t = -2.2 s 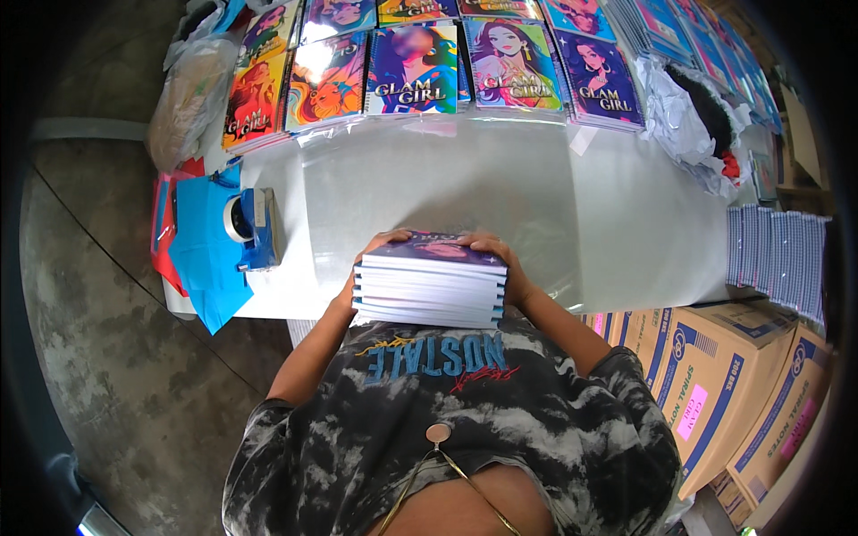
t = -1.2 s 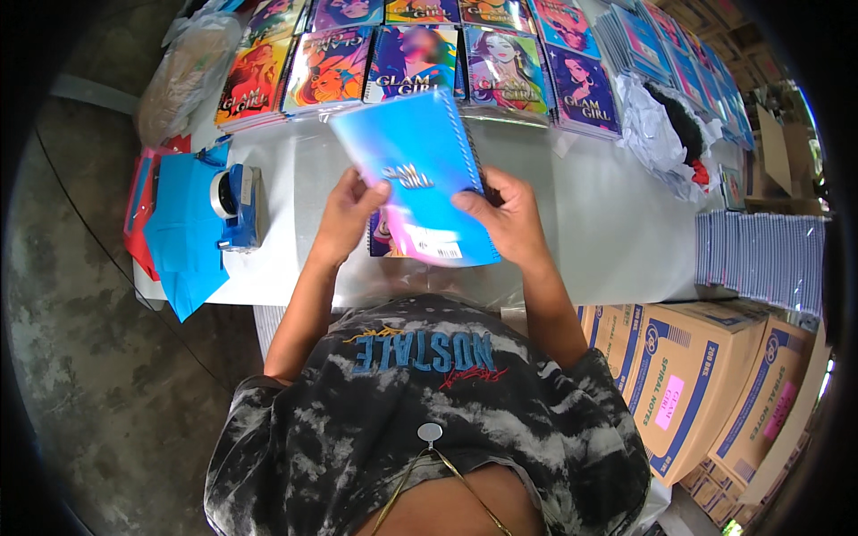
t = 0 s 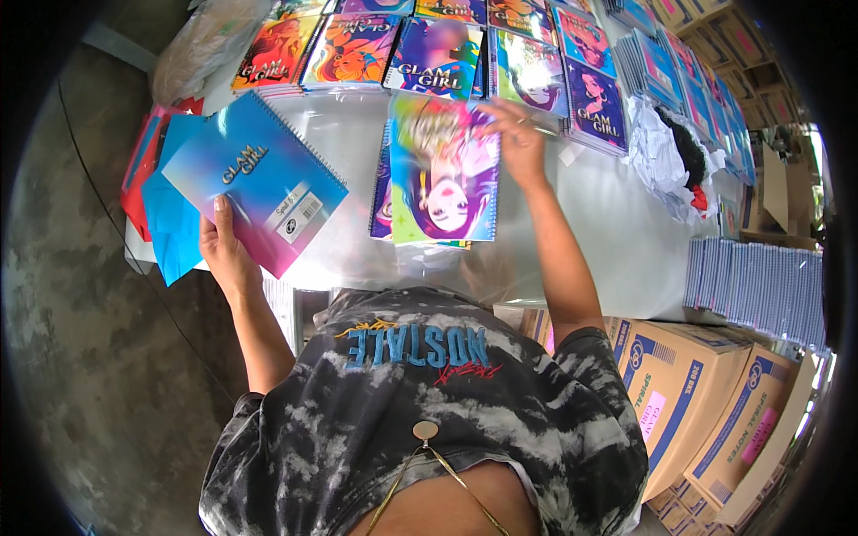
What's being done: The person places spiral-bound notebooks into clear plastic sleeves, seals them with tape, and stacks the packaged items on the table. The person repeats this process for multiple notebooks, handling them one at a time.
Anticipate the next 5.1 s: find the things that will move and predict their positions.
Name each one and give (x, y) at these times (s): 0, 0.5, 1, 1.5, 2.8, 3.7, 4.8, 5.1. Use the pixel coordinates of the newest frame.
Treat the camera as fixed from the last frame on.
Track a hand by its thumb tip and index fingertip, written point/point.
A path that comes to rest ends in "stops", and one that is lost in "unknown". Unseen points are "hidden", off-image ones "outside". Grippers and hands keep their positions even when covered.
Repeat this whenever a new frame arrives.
stack of spiral notebooks: (432, 177) (428, 185) (438, 186) (448, 177) (448, 197) (459, 201) (435, 222) (429, 224)
blue and pink spiral notebook: (255, 184) (313, 140) (440, 183) (434, 172) (446, 234) (442, 231) (433, 250) (429, 246)
purple-cover spiral notebook: hidden hidden hidden hidden (452, 176) (446, 173) (475, 144) (460, 143)
left hand: (221, 202)/(230, 188) (277, 139)/(283, 133) (432, 185)/(392, 139) (409, 172)/(377, 149) (434, 244)/(393, 165) (425, 240)/(377, 160) (420, 256)/(377, 187) (416, 250)/(371, 180)
right hand: (501, 123)/(485, 127) (483, 161)/(494, 144) (482, 163)/(467, 164) (451, 184)/(471, 155) (473, 237)/(508, 174) (499, 234)/(501, 172) (530, 152)/(532, 136) (425, 156)/(407, 132)

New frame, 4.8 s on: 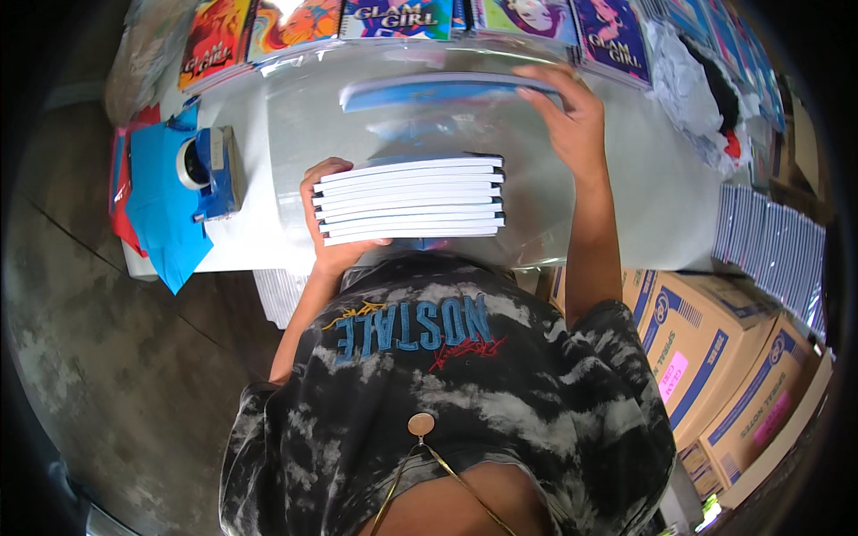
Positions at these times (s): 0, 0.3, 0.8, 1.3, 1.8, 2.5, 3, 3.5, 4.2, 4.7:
stack of spiral notebooks: (409, 201) (401, 200) (416, 192) (416, 208) (415, 227) (408, 137) (410, 149) (421, 152) (427, 143) (432, 124)
blue and pink spiral notebook: (410, 234) (403, 226) (422, 225) (429, 249) (422, 282) (409, 201) (309, 3) (354, 1) stops
purple-cover spiral notebook: (449, 91) (417, 105) (406, 150) (397, 168) (399, 185) (406, 104) (405, 115) (412, 116) (421, 102) (426, 81)
green-cover spiral notebook: hidden hidden hidden hidden hidden (401, 170) (408, 189) (421, 189) (434, 177) (570, 205)
left hand: (399, 238)/(338, 166) (395, 230)/(332, 157) (401, 231)/(340, 153) (349, 240)/(351, 174) (341, 215)/(349, 194) (346, 222)/(342, 215) (248, 1)/outside (358, 205)/(352, 107) (382, 191)/(372, 118) (358, 165)/(381, 103)
right hand: (522, 93)/(522, 73) (372, 133)/(341, 110) (566, 239)/(493, 65) (450, 238)/(491, 167) (449, 240)/(471, 185) (459, 226)/(491, 112) (436, 198)/(480, 123) (459, 189)/(503, 130) (492, 175)/(459, 184) (616, 253)/(608, 217)

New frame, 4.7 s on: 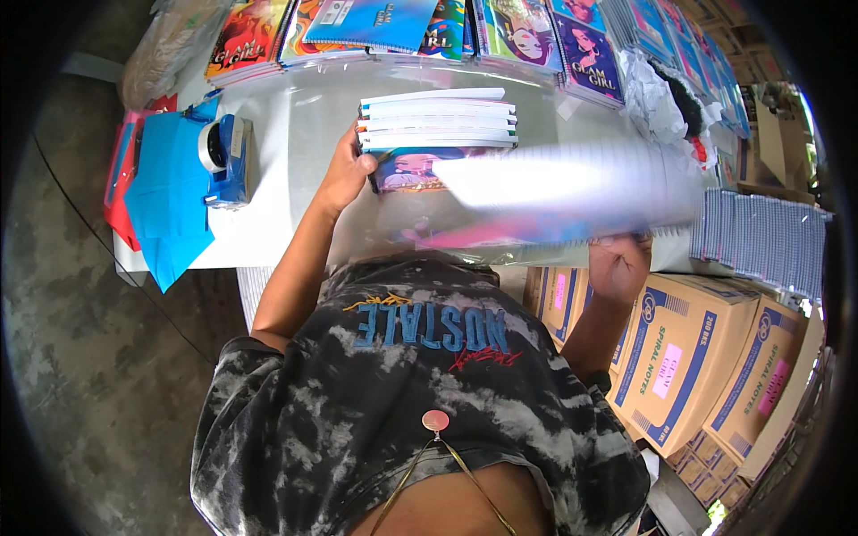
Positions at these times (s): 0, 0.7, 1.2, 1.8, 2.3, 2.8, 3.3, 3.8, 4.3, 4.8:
stack of spiral notebooks: (437, 134) (441, 156) (425, 175) (421, 149) (407, 156) (407, 156) (407, 156) (407, 156) (413, 163) (410, 162)
blue and pink spiral notebook: (373, 20) (373, 20) (373, 20) (373, 20) (349, 20) (355, 24) stops
purple-cover spiral notebook: (433, 95) (436, 120) (421, 143) hidden hidden hidden hidden hidden hidden hidden
green-cover spiral notebook: (563, 198) (448, 186) (431, 202) (421, 149) (407, 156) (407, 156) (407, 156) (407, 156) (413, 164) (410, 163)
clear plastic wrapping sheet: (426, 201) (426, 201) (426, 201) (426, 201) (417, 164) (422, 173) (417, 174) (418, 169) (415, 164) (414, 156)
left hand: (373, 163)/(386, 117) (416, 207)/(384, 142) (417, 214)/(390, 171) (405, 166)/(383, 176) (367, 34)/(357, 15) (326, 175)/(299, 162) (320, 156)/(306, 144) (325, 173)/(323, 183) (419, 183)/(411, 167) (387, 66)/(382, 52)
right hand: (606, 237)/(597, 205) (475, 202)/(513, 115) (435, 215)/(454, 163) (432, 167)/(448, 184) (515, 176)/(531, 164) (505, 166)/(525, 159) (540, 149)/(529, 153) (498, 168)/(502, 172) (422, 168)/(427, 177) (401, 175)/(415, 181)

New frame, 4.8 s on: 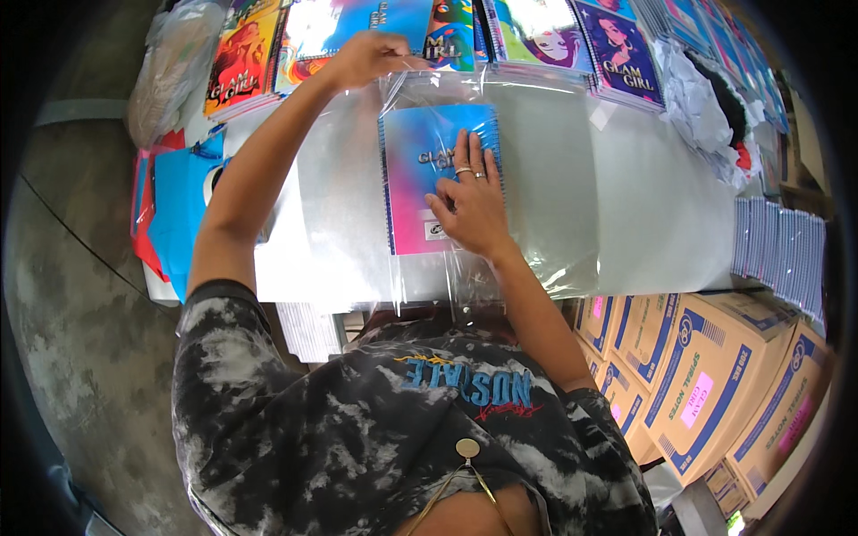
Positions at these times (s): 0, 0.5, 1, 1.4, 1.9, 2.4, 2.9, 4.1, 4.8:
stack of spiral notebooks: (441, 178) (437, 178) (443, 178) (442, 175) (445, 171) (446, 170) (436, 173) (416, 155) (405, 146)
clear plastic wrapping sheet: (440, 190) (442, 189) (442, 195) (437, 195) (436, 193) (438, 191) (437, 194) (411, 164) (407, 163)
left hand: (407, 70)/(400, 54) (420, 36)/(407, 38) (423, 169)/(405, 131) (458, 266)/(446, 220) (232, 214)/(241, 219) (226, 194)/(240, 201) (394, 193)/(350, 178) (416, 191)/(396, 151) (396, 76)/(391, 49)
right hand: (431, 197)/(447, 201) (431, 195)/(446, 198) (428, 193)/(433, 190) (436, 194)/(444, 198) (438, 194)/(418, 140) (436, 196)/(422, 107) (428, 203)/(412, 108) (469, 129)/(496, 86) (426, 181)/(410, 156)

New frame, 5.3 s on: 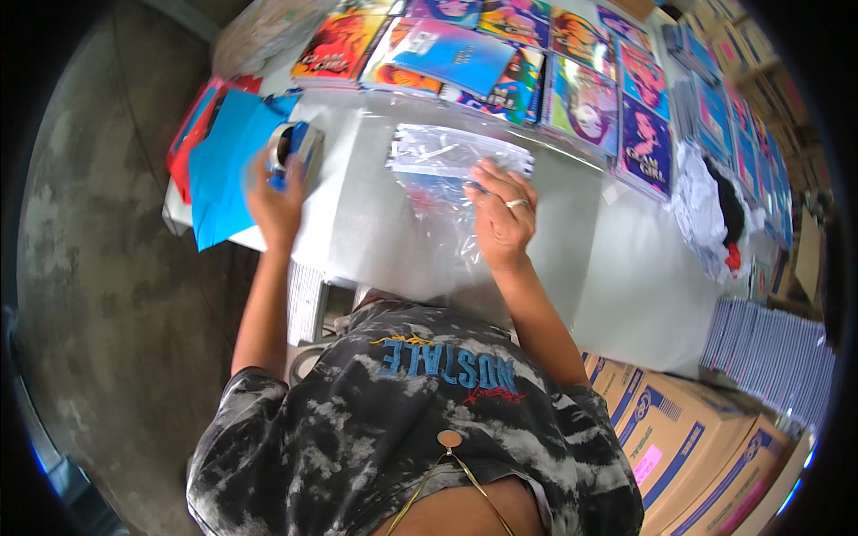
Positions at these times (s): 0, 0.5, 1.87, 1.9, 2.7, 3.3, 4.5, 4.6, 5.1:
stack of spiral notebooks: (459, 172) (425, 184) (401, 141) (425, 152) (422, 160) (431, 150) (411, 155) (403, 159) (404, 159)
clear plastic wrapping sheet: (453, 188) (421, 197) (402, 147) (423, 168) (422, 160) (431, 150) (410, 162) (403, 166) (402, 167)
left hand: (299, 177)/(284, 163) (258, 185)/(273, 185) (385, 174)/(385, 136) (395, 175)/(386, 133) (368, 153)/(358, 116) (456, 186)/(427, 118) (267, 177)/(276, 183) (273, 175)/(281, 184) (235, 166)/(255, 174)
right hand: (472, 189)/(471, 198) (476, 186)/(480, 202) (484, 197)/(520, 117) (478, 194)/(512, 120) (474, 159)/(525, 121) (436, 181)/(460, 138) (447, 172)/(441, 177) stops

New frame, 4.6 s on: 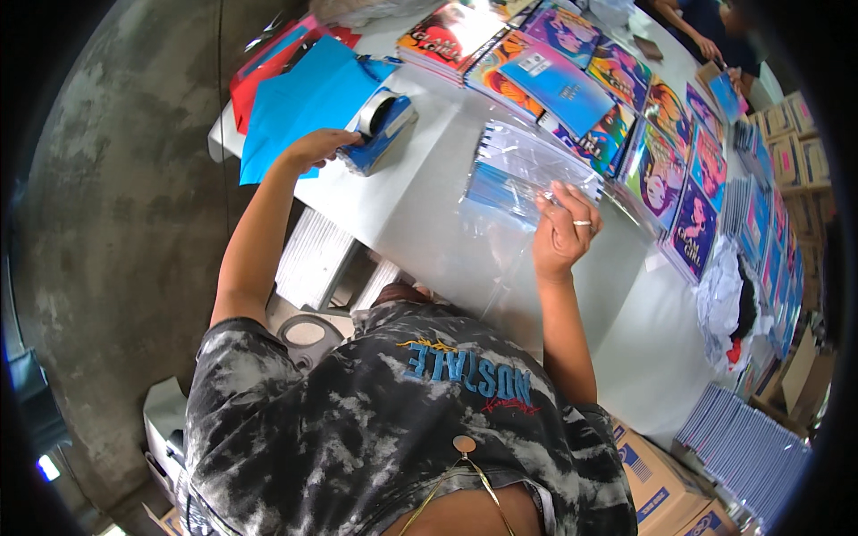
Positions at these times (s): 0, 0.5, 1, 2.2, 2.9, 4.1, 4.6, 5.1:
left hand: (353, 134)/(357, 145) (327, 110)/(342, 126) (507, 200)/(489, 228) unknown
right hand: (541, 197)/(539, 203) (542, 198)/(539, 205) (536, 208)/(532, 177) unknown

